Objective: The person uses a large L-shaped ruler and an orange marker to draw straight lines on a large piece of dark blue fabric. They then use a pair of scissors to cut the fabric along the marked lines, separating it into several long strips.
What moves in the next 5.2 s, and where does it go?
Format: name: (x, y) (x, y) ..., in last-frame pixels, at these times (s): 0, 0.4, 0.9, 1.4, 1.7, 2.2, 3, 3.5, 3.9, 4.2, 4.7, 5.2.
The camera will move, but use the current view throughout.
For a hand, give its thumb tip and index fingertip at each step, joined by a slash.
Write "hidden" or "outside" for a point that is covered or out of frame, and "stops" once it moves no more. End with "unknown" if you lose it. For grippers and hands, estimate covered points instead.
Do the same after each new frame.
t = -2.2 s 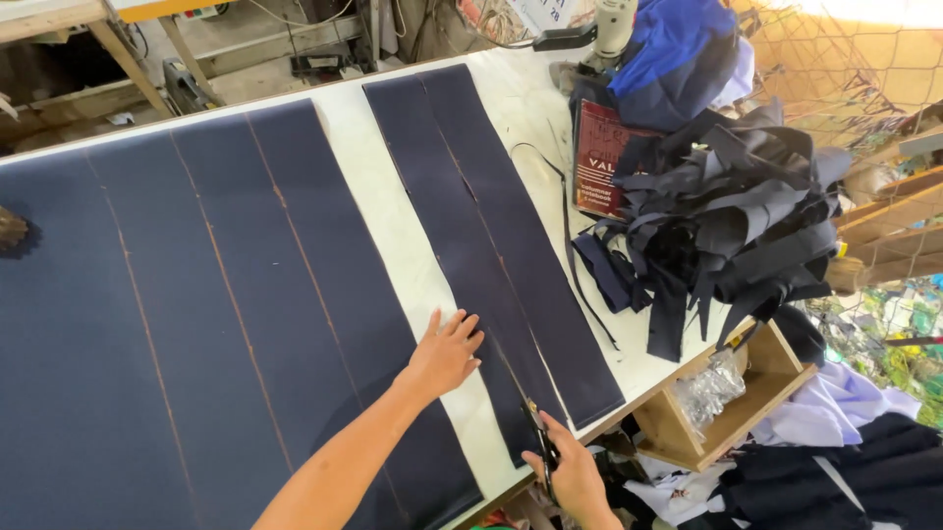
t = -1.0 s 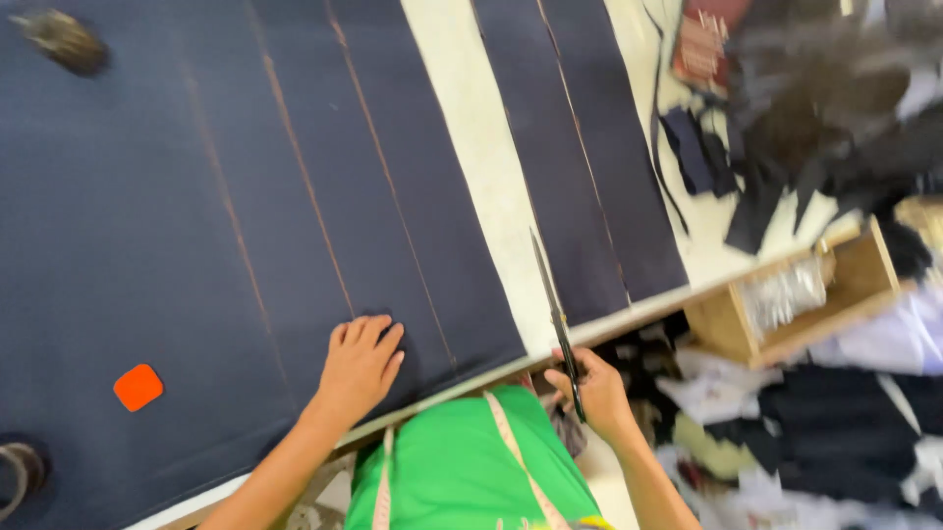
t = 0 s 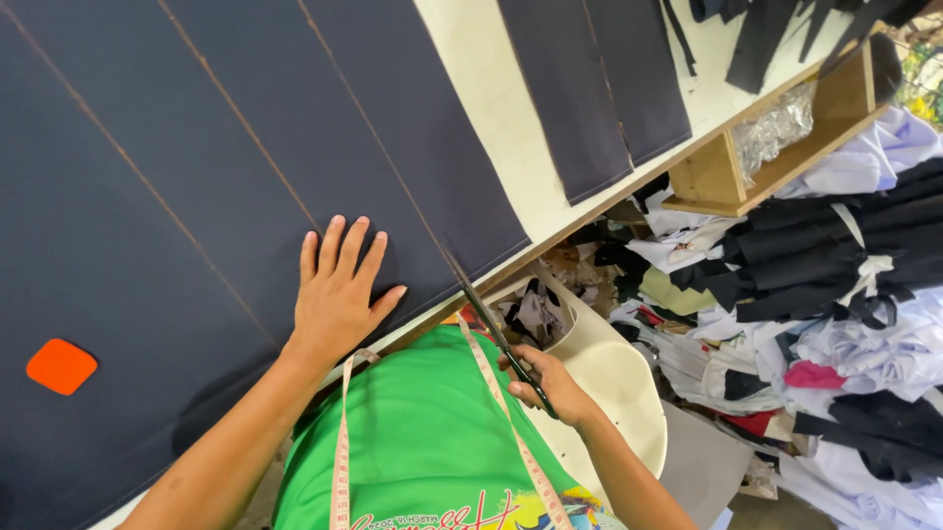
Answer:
black-handled tailor's scissors: (489, 321) (482, 314) (472, 298) (452, 262) (454, 258) (430, 215) (404, 164) (376, 115) (343, 68) (336, 41) (307, 2) outside
left hand: (404, 284)/(382, 236) (405, 283)/(384, 236) (404, 286)/(383, 238) (405, 293)/(388, 239) (393, 254)/(378, 210) (362, 169)/(332, 113) (363, 172)/(335, 114) (362, 172)/(334, 115) (360, 174)/(334, 116) (360, 172)/(334, 114) (359, 174)/(334, 117) (367, 171)/(341, 111)
right hand: (507, 385)/(498, 361) (499, 380)/(500, 363) (473, 351)/(479, 335) (453, 314)/(458, 308) (455, 308)/(461, 314) (433, 267)/(442, 271) (405, 212)/(423, 232) (376, 157)/(399, 186) (346, 112)/(375, 149) (345, 67)/(369, 114) (305, 44)/(336, 84) outside/(314, 41)

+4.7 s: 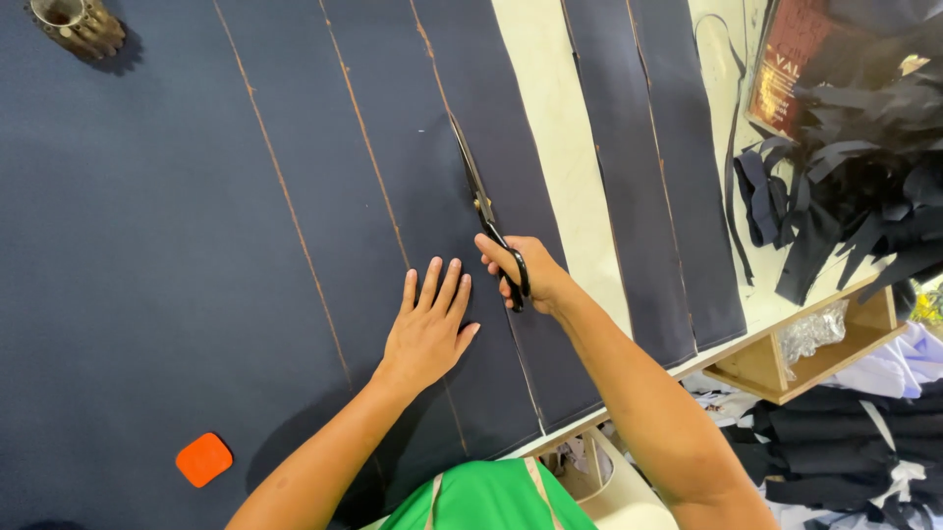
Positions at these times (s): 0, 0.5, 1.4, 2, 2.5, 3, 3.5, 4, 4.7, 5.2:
black-handled tailor's scissors: (482, 205) (472, 167) (452, 114) (435, 60) (423, 23) outside outside (558, 294) (595, 359) (610, 361)
dark blue fabric strip: (516, 199) (516, 199) (516, 199) (516, 199) (516, 199) (516, 199) (516, 199) (516, 199) (532, 188) (576, 291)
left hand: (477, 326)/(468, 278) (483, 324)/(475, 275) (505, 313)/(508, 270) (504, 310)/(507, 268) (504, 308)/(506, 266) (503, 309)/(505, 267) (503, 309)/(505, 267) (507, 310)/(512, 267) (530, 221)/(528, 176) (517, 249)/(517, 208)
right hand: (475, 235)/(482, 259) (464, 197)/(473, 225) (448, 137)/(456, 175) (425, 78)/(438, 126) (412, 38)/(426, 93) (402, 12)/(418, 68) outside/(415, 41) (539, 328)/(549, 304) (583, 395)/(599, 357) (597, 407)/(603, 374)

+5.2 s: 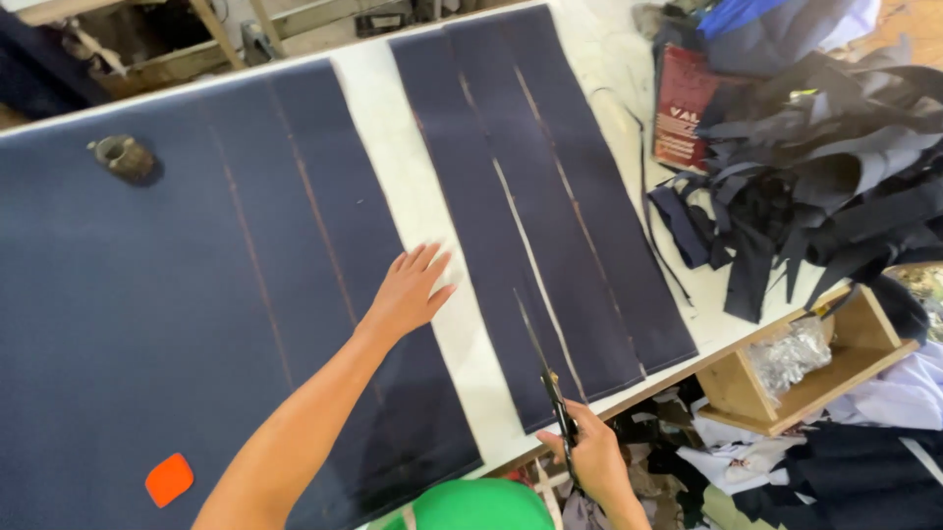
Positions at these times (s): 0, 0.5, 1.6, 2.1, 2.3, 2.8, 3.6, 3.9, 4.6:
black-handled tailor's scissors: (551, 386) (532, 523) outside (432, 526) (422, 513) (411, 471) (388, 424) (376, 394) (358, 353)
left hand: (450, 286)/(447, 251) (359, 470)/(364, 449) (362, 481)/(360, 448) (361, 483)/(360, 444) (361, 484)/(358, 440) (361, 487)/(362, 441) (356, 489)/(362, 454) stops
right hand: (538, 431)/(550, 400) outside outside outside outside outside/(409, 527) (375, 479)/(388, 488) (364, 434)/(379, 452) (350, 388)/(365, 412)

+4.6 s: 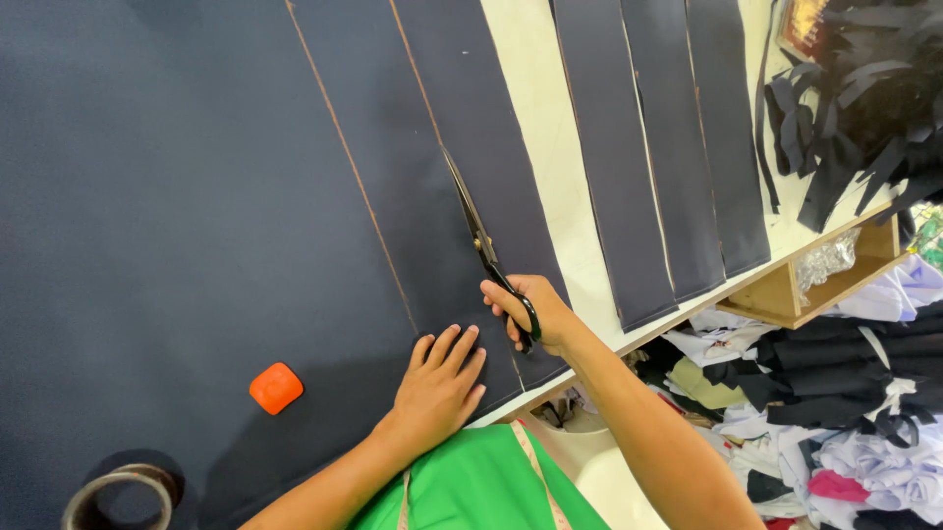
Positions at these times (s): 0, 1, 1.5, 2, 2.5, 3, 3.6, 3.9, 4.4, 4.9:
black-handled tailor's scissors: (483, 246) (463, 170) (446, 113) (419, 54) (402, 0) outside outside outside outside (562, 279)
dark blue fabric strip: (500, 180) (500, 180) (500, 180) (500, 180) (500, 180) (500, 180) (500, 180) (500, 180) (500, 180) (498, 107)
left hand: (484, 384)/(486, 350) (508, 352)/(518, 310) (510, 350)/(520, 309) (508, 352)/(518, 311) (508, 352)/(519, 312) (505, 355)/(517, 316) (507, 354)/(515, 319) (504, 339)/(513, 316) (503, 332)/(511, 316) (511, 349)/(520, 315)
right hand: (481, 284)/(492, 308) (463, 200)/(466, 231) (447, 143)/(453, 179) (421, 74)/(430, 124) (399, 23)/(414, 81) outside/(399, 35) outside outside outside (545, 306)/(558, 285)

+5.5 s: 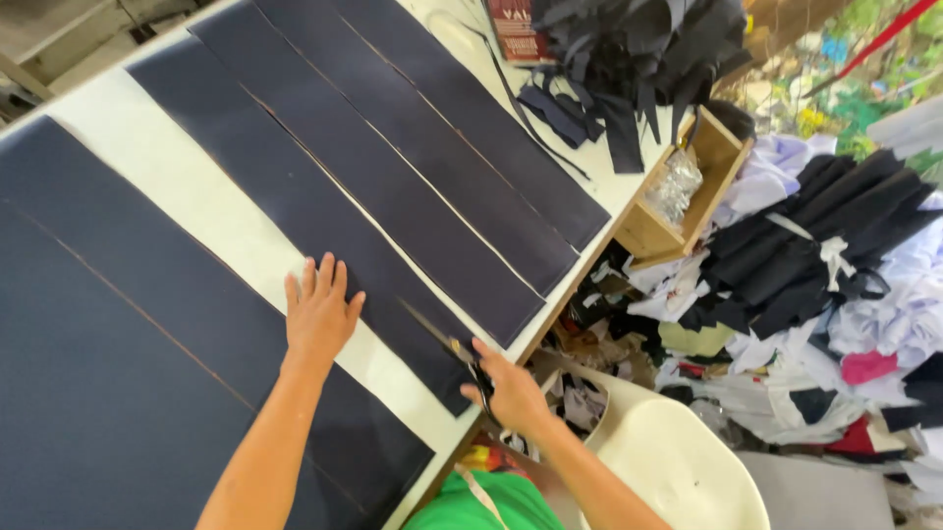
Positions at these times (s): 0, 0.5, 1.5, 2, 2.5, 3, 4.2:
black-handled tailor's scissors: (458, 350) (480, 355) outside outside outside outside (329, 478)
dark blue fabric strip: (317, 236) (424, 309) stops
left hand: (361, 295)/(339, 262) (333, 355)/(311, 326) outside/(298, 490) outside/(300, 489) outside/(301, 489) outside/(294, 489) outside/(298, 496)
right hand: (464, 389)/(478, 340) (482, 411)/(493, 372) outside outside outside outside outside

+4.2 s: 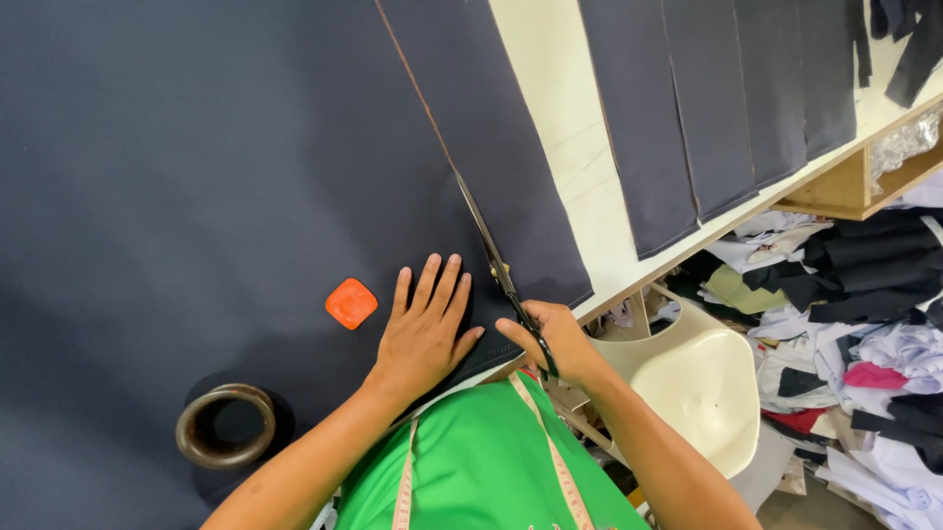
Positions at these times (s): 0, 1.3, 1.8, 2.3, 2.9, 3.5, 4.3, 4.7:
black-handled tailor's scissors: (501, 272) (462, 186) (438, 135) (419, 77) (383, 13) outside outside outside
left hand: (482, 329)/(469, 276) (473, 328)/(467, 282) (473, 327)/(467, 283) (482, 319)/(474, 275) (493, 267)/(491, 219) stops
right hand: (500, 326)/(511, 338) (462, 229)/(474, 255) (435, 175)/(452, 209) (417, 120)/(439, 158) (376, 59)/(403, 104) outside/(379, 48) outside outside

